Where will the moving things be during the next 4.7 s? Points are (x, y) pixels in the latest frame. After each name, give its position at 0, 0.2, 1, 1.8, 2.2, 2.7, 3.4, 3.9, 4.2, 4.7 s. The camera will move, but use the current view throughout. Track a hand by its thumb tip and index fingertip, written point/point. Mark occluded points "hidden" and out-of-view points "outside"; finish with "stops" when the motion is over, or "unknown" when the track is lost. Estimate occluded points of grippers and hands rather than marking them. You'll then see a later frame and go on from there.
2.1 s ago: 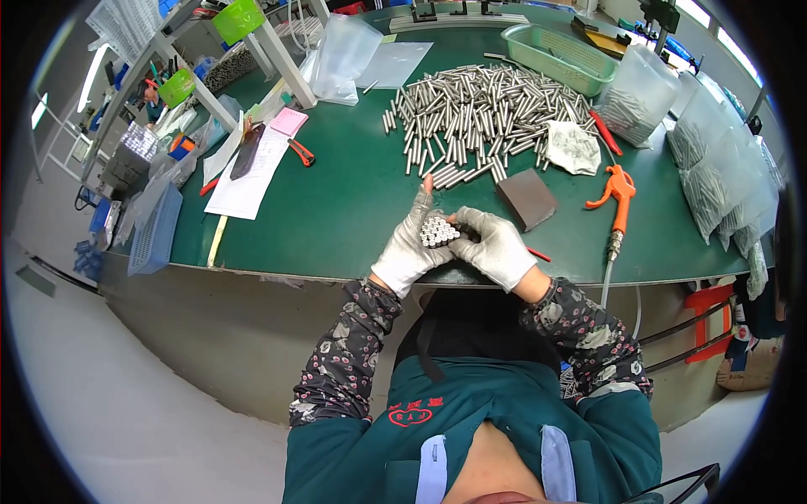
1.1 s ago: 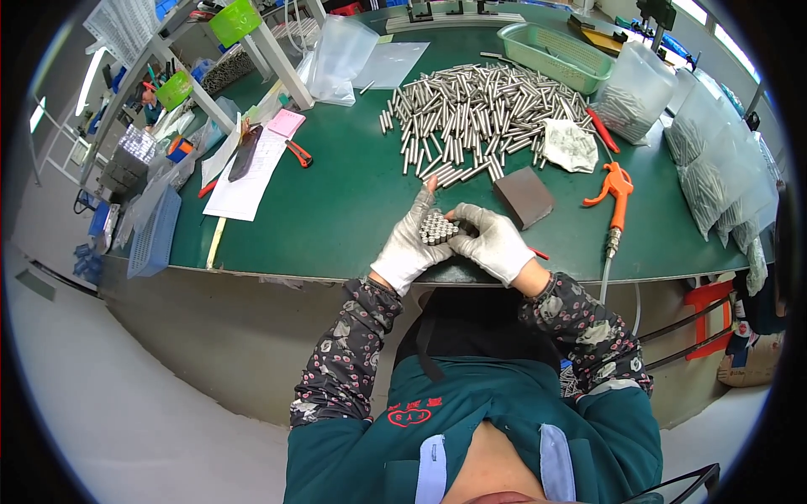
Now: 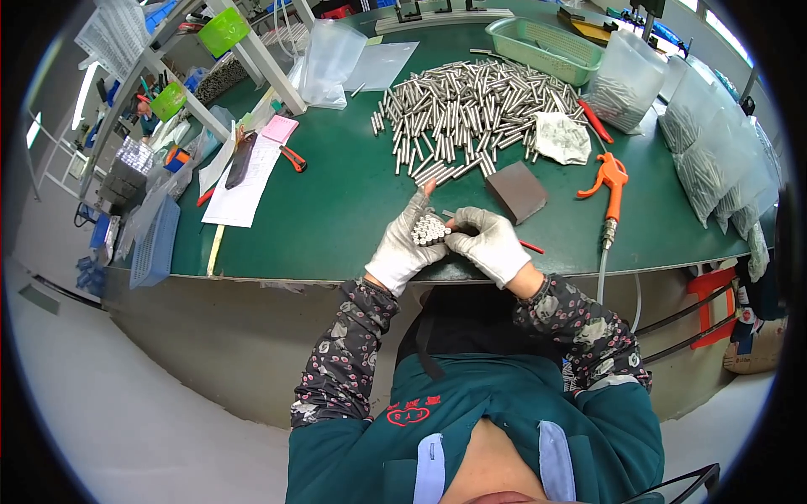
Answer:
brown sanding block: (517, 192) (517, 192) (517, 192) (517, 192) (517, 192) (517, 192) (517, 192) (511, 187) (487, 197) (471, 212)
left hand: (449, 253)/(429, 183) (446, 252)/(427, 184) (445, 248)/(426, 182) (451, 243)/(430, 182) (450, 241)/(427, 184) (451, 242)/(433, 182) (454, 246)/(431, 183) (445, 247)/(430, 189) (447, 243)/(439, 194) (447, 249)/(438, 203)
right hand: (448, 239)/(448, 227) (446, 240)/(450, 228) (441, 237)/(451, 227) (448, 230)/(447, 228) (447, 226)/(451, 224) (455, 221)/(458, 221) (452, 228)/(451, 224) (508, 210)/(506, 179) (496, 227)/(477, 196) (485, 245)/(462, 216)

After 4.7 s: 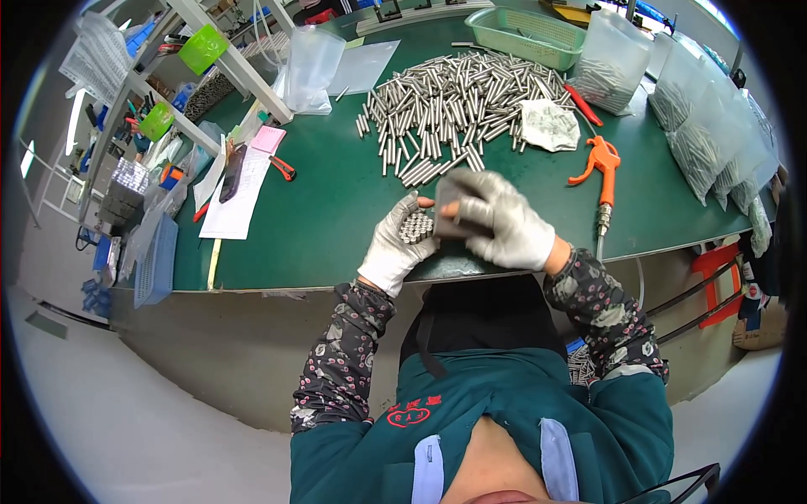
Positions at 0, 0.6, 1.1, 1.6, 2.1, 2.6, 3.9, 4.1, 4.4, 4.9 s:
brown sanding block: (459, 208) (473, 179) (465, 190) (498, 182) (505, 184) (499, 183) (505, 172) (512, 181) stops
left hand: (439, 246)/(427, 200) (439, 248)/(429, 210) (437, 250)/(427, 210) (437, 249)/(427, 214) (439, 251)/(425, 207) (440, 245)/(426, 211) (443, 249)/(430, 215) (439, 248)/(426, 211) (442, 251)/(419, 190) (437, 261)/(393, 183)
right hand: (476, 240)/(450, 212) (479, 214)/(466, 183) (477, 215)/(465, 188) (497, 202)/(497, 169) (442, 234)/(445, 225) (498, 198)/(511, 147) (509, 193)/(511, 166) (514, 197)/(521, 165) (443, 247)/(436, 223) (433, 246)/(426, 223)

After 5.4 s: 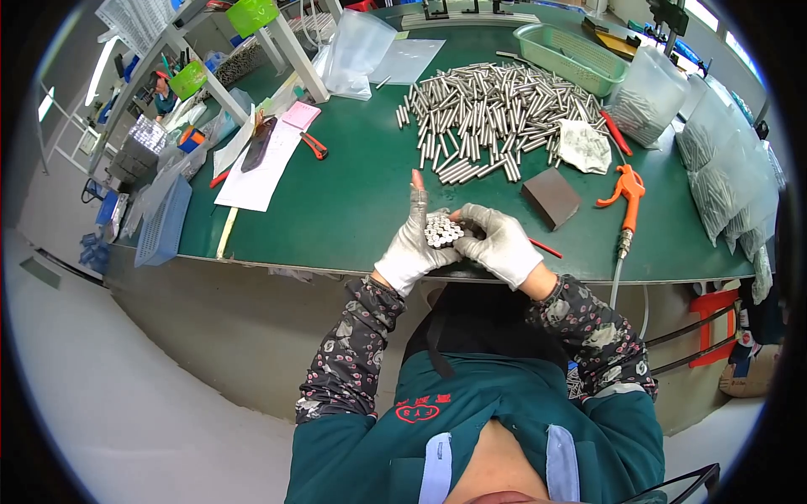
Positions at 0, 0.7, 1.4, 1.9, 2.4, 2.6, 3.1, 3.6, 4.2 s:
bundle of metal tubes: (443, 231) (435, 236) (461, 287) (479, 325) (493, 337) (494, 336) (494, 332) (495, 333) hidden
left hand: (462, 255)/(408, 172) (466, 240)/(428, 172) (422, 275)/(412, 216) (398, 254)/(396, 219) (384, 251)/(374, 214) (376, 250)/(370, 213) (379, 249)/(369, 213) (380, 250)/(371, 215) (390, 252)/(389, 216)
right hand: (460, 242)/(456, 219) (409, 263)/(436, 206) (435, 221)/(445, 218) (468, 291)/(470, 291) (492, 315)/(491, 324) (492, 316)/(491, 325) (492, 313)/(492, 321) (492, 314)/(493, 322) (475, 252)/(487, 252)

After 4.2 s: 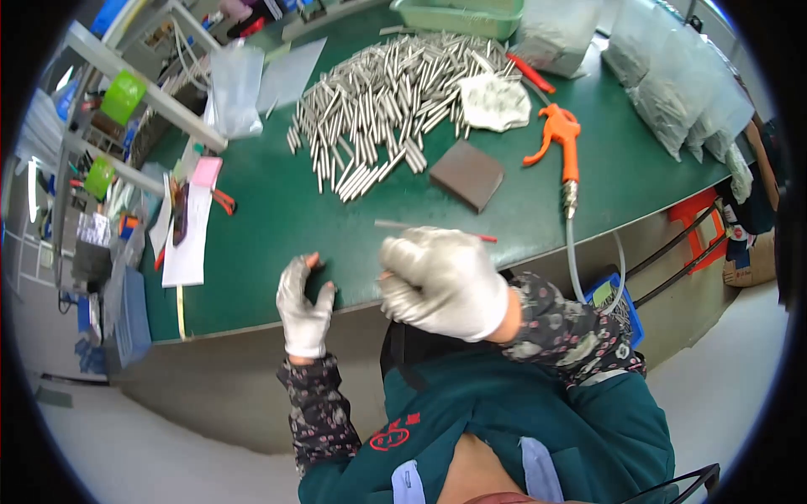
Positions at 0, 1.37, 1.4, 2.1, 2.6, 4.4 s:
row of metal tubes: hidden hidden hidden hidden (357, 194) (379, 190)
left hand: (325, 287)/(307, 255) (326, 301)/(316, 283) (325, 301)/(317, 283) (331, 304)/(315, 291) (331, 300)/(310, 270) (385, 207)/(353, 184)
right hand: (386, 282)/(399, 276) (550, 11)/(553, 13) (550, 10)/(552, 13) (526, 58)/(530, 52) (567, 327)/(591, 274) (424, 196)/(416, 188)

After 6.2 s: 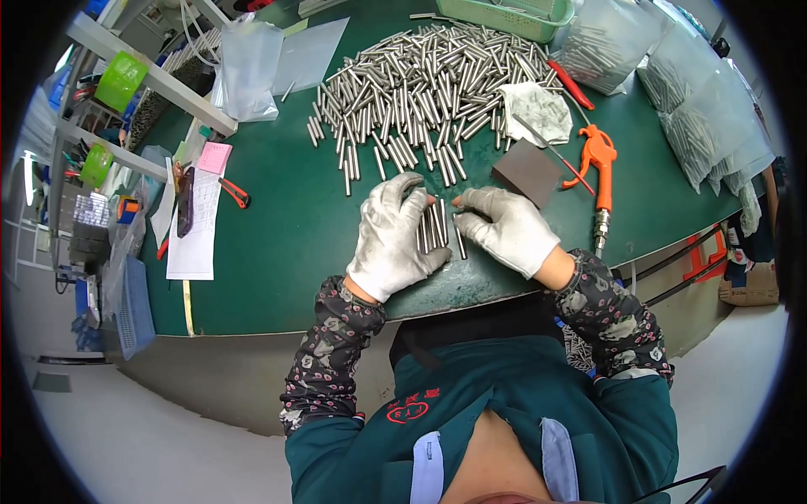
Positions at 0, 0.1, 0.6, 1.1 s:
left hand: (439, 247)/(430, 201) (443, 236)/(432, 180) (430, 261)/(435, 244) (402, 242)/(397, 227)
right hand: (460, 225)/(459, 203) (442, 212)/(434, 205) (449, 276)/(466, 261) (480, 206)/(454, 185)

